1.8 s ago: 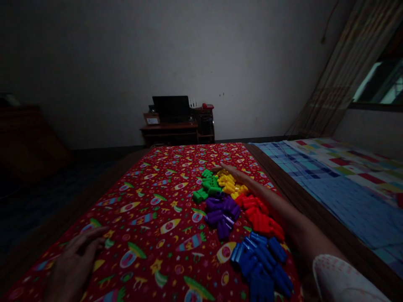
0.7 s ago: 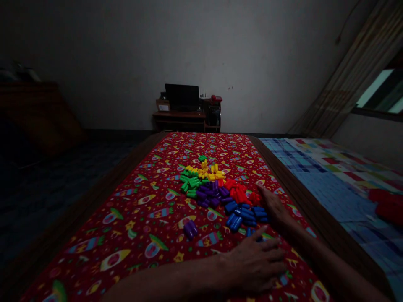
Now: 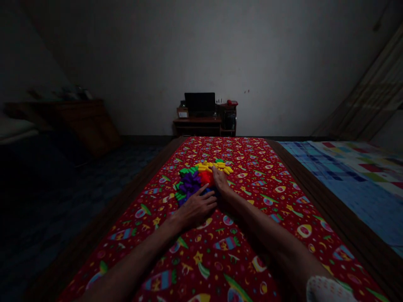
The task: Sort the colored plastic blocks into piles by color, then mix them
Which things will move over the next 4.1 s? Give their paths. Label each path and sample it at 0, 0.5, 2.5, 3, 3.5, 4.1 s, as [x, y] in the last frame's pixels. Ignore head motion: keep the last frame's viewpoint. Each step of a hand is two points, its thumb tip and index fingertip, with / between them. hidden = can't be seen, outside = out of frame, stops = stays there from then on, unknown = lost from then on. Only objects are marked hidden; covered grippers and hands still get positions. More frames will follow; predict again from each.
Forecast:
pile of colored plastic blocks: [200, 180] [200, 179] [199, 196] [198, 195] [200, 191] [199, 188]
left hand: [214, 209]/[217, 208] [193, 198]/[195, 184] [199, 160]/[204, 159] [192, 217]/[184, 186] [203, 181]/[198, 161] [206, 225]/[209, 201]
right hand: [212, 166]/[205, 169] [224, 160]/[222, 168] [209, 158]/[196, 165] [208, 178]/[203, 174] [205, 166]/[193, 173] [243, 189]/[239, 179]

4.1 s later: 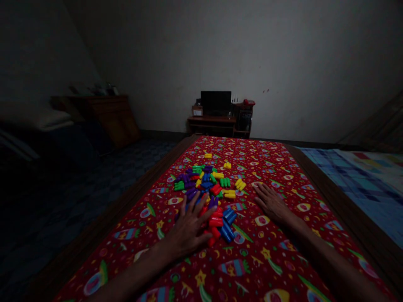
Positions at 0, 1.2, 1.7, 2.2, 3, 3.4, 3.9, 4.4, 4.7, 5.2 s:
pile of colored plastic blocks: [208, 193] [204, 191] [202, 191] [200, 191] [204, 183] [205, 182] [205, 182] [205, 182] [205, 182] [212, 182]
left hand: [212, 236]/[217, 210] [225, 157]/[223, 162] unknown
right hand: [256, 199]/[252, 187] [257, 198]/[254, 188] [257, 199]/[253, 188] [258, 198]/[254, 188] [258, 198]/[255, 189] [250, 193]/[249, 182] [290, 191]/[291, 183] [283, 201]/[284, 192] [294, 200]/[299, 192] [292, 199]/[297, 192]

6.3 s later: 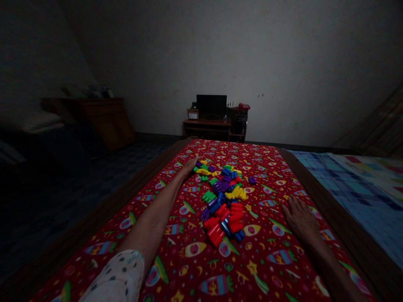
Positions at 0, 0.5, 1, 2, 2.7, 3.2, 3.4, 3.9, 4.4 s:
pile of colored plastic blocks: [224, 200] [228, 201] [231, 200] [236, 190] [238, 190] [240, 193] [239, 193] [232, 196] [232, 199]
left hand: [202, 160]/[203, 161] [236, 170]/[239, 174] [237, 261]/[254, 251] [223, 208]/[224, 181] [261, 176]/[259, 174] [241, 195]/[247, 191] [223, 187]/[229, 180] [222, 176]/[224, 168] [244, 168]/[246, 171]
right hand: [284, 211]/[283, 200] [284, 208]/[288, 199] [284, 206]/[288, 198] [283, 206]/[287, 198] [281, 206]/[285, 198] [282, 206]/[285, 198] [282, 203]/[280, 196] [249, 184]/[245, 177] [258, 179]/[250, 180]

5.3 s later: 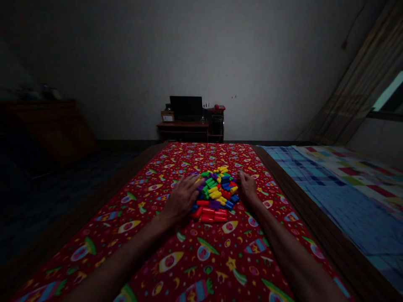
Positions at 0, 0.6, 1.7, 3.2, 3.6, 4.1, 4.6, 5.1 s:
yellow plastic block: [223, 169] [228, 167] [254, 167] stops
yellow plastic block: hidden [220, 169] [229, 166] [249, 158] [255, 163] [262, 170] stops
yellow plastic block: [234, 190] [234, 190] [234, 190] [234, 190] [234, 190] [234, 189] [245, 180] [259, 171]
left hand: [197, 195]/[203, 184] [169, 186]/[174, 184] [171, 187]/[176, 187] stops

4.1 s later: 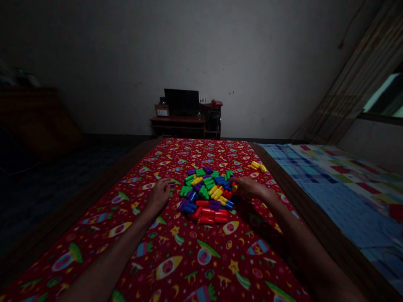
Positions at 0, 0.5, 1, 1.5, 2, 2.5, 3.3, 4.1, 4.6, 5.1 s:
yellow plastic block: [234, 187] [246, 178] [259, 169] [259, 169] hidden hidden hidden hidden hidden hidden
yellow plastic block: [217, 194] [217, 194] [217, 194] [215, 194] [248, 170] [255, 170] [256, 170] hidden hidden hidden
yellow plastic block: hidden [224, 188] [224, 188] [224, 188] [224, 188] [224, 188] [223, 186] [253, 168] [260, 169] hidden
yellow plastic block: [222, 200] [222, 200] [222, 200] [222, 200] [222, 200] [222, 200] [222, 200] [222, 200] [217, 200] [246, 161]
right hand: [235, 192]/[230, 187] [250, 175]/[253, 182] [265, 170]/[262, 170] [215, 201]/[209, 194] [249, 167]/[247, 171] [256, 170]/[258, 171] [222, 190]/[221, 189] [254, 166]/[253, 167] [218, 201]/[216, 197] [246, 164]/[245, 167]

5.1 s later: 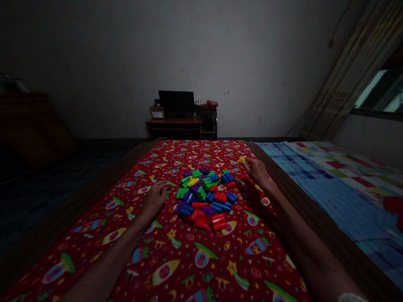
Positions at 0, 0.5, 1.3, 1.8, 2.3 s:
yellow plastic block: [242, 160] [252, 166] hidden hidden hidden
yellow plastic block: [193, 182] [193, 182] [193, 182] [184, 180] [188, 178]
right hand: [242, 163]/[242, 166] [254, 162]/[254, 160] [200, 179]/[196, 179] [182, 185]/[181, 182] [191, 177]/[191, 178]

